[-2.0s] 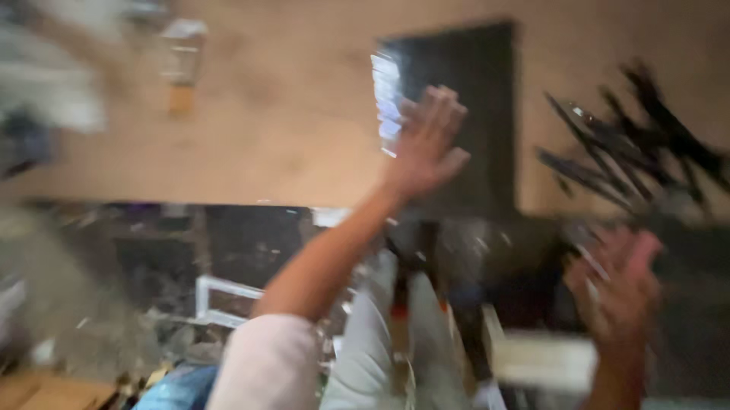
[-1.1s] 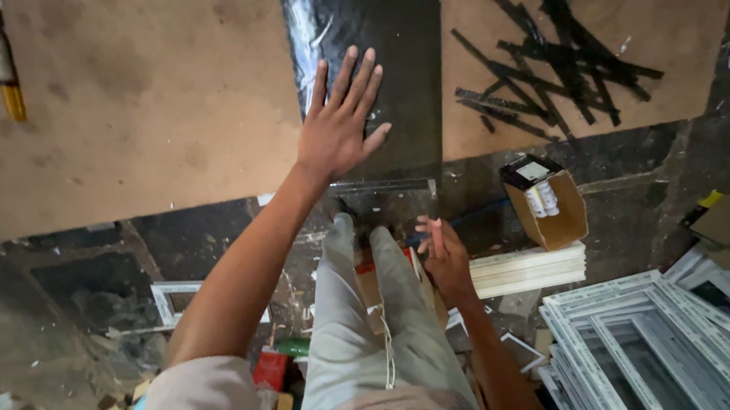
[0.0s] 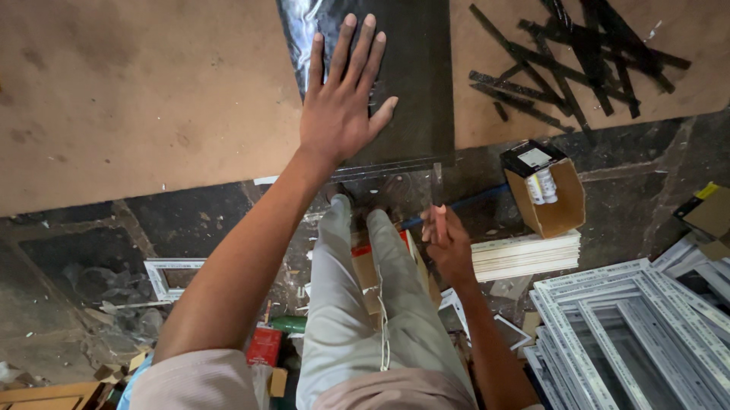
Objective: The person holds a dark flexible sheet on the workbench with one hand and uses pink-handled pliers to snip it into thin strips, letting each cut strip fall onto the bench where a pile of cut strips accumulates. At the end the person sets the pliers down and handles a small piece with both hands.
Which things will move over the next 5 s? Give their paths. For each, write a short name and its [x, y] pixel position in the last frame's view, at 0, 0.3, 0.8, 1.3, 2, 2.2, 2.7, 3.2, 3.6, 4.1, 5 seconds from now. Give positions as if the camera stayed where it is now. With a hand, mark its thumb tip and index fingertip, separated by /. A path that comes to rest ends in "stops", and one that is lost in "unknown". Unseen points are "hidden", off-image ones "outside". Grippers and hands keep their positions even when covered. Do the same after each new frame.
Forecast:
pink-handled pliers: [440, 212] [439, 211] [440, 210] [505, 208] [438, 213] [444, 206] [444, 207] [442, 205] [441, 205] [441, 214] [417, 215]
thin dark strip: [391, 169] [392, 168] [391, 168] [432, 140] [503, 90] stops
right hand: [431, 247]/[425, 222] [430, 245]/[424, 222] [431, 238]/[429, 228] [499, 215]/[488, 211] [433, 248]/[424, 215] [433, 241]/[429, 209] [433, 244]/[428, 219] [433, 241]/[430, 227] [431, 235]/[437, 233] [428, 242]/[430, 225] [412, 250]/[404, 233]

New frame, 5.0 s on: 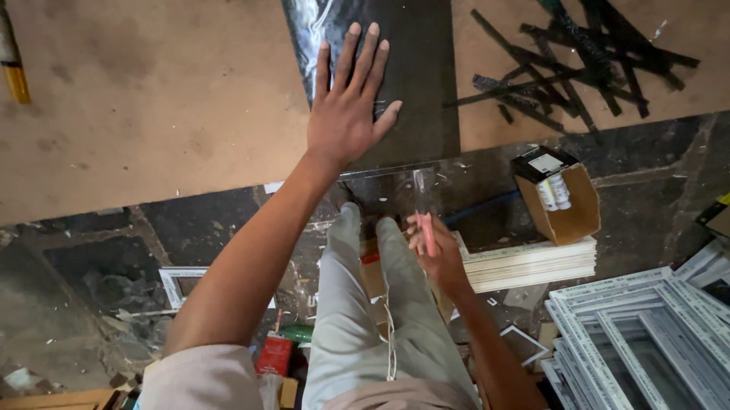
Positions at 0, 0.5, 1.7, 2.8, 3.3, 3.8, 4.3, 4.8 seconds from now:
pink-handled pliers: [425, 220] [422, 215] [423, 213] [460, 227] [433, 214] [387, 224] [385, 215] [307, 264]
left hand: [398, 104]/[380, 41] [398, 103]/[381, 40] [398, 103]/[380, 40] [396, 96]/[381, 34] [394, 121]/[377, 62] [387, 116]/[376, 64] [382, 116]/[376, 64] [381, 115]/[376, 57]
right hand: [421, 255]/[412, 238] [412, 249]/[411, 234] [419, 247]/[418, 236] [447, 264]/[445, 247] [424, 233]/[431, 211] [393, 234]/[393, 222] [390, 235]/[386, 220] [315, 272]/[305, 262]

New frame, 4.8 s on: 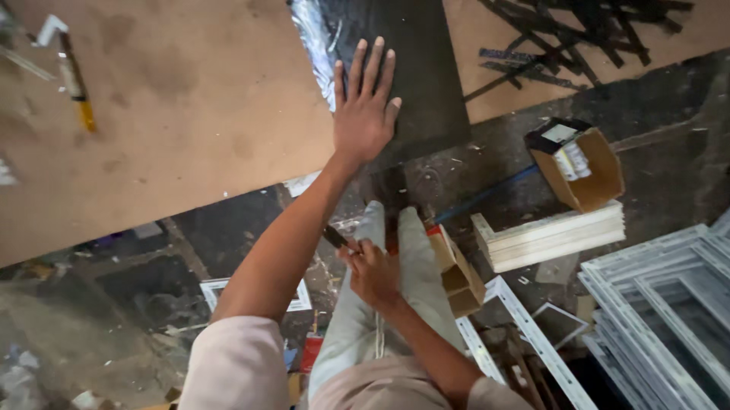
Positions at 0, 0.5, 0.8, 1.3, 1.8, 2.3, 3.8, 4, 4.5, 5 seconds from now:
pink-handled pliers: [347, 248] [359, 192] [266, 118] [226, 132] stops
left hand: [400, 99]/[391, 46] [322, 254]/[303, 231] [306, 310]/[293, 295] [170, 316]/[139, 285] outside outside outside/[374, 387] outside/[376, 381] [374, 393]/[389, 364] [392, 401]/[409, 381]
right hand: [354, 256]/[344, 247] [377, 209]/[361, 198] [288, 135]/[258, 114] [234, 288]/[165, 285] outside outside/[293, 406] outside/[337, 393] [353, 406]/[347, 390] [362, 407]/[336, 383] outside

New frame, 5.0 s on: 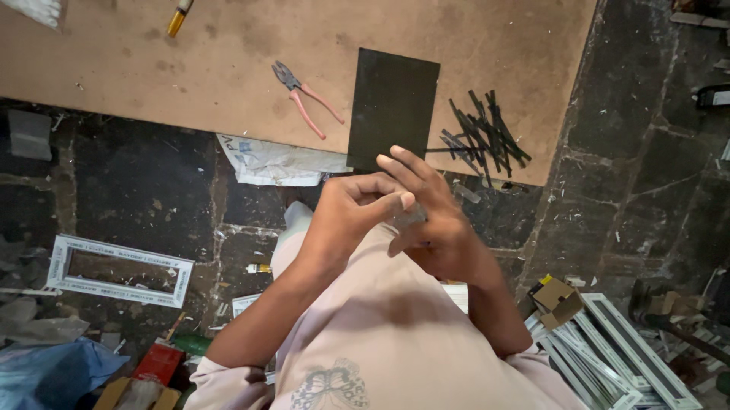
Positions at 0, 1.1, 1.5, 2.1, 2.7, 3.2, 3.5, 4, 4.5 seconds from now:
left hand: [406, 200]/[407, 204] [343, 206]/[335, 191] [381, 241]/[391, 225] [382, 254]/[387, 235] [381, 250]/[384, 231] [379, 239]/[377, 224] [379, 238]/[378, 216] [368, 236]/[374, 208] [369, 245]/[370, 223]
right hand: [393, 245]/[397, 248] [375, 241]/[359, 240] [373, 247]/[373, 241] [375, 268]/[374, 262] [372, 273]/[369, 265] [368, 264]/[370, 260] [369, 264]/[361, 261] [363, 264]/[350, 257] [362, 262]/[361, 255]

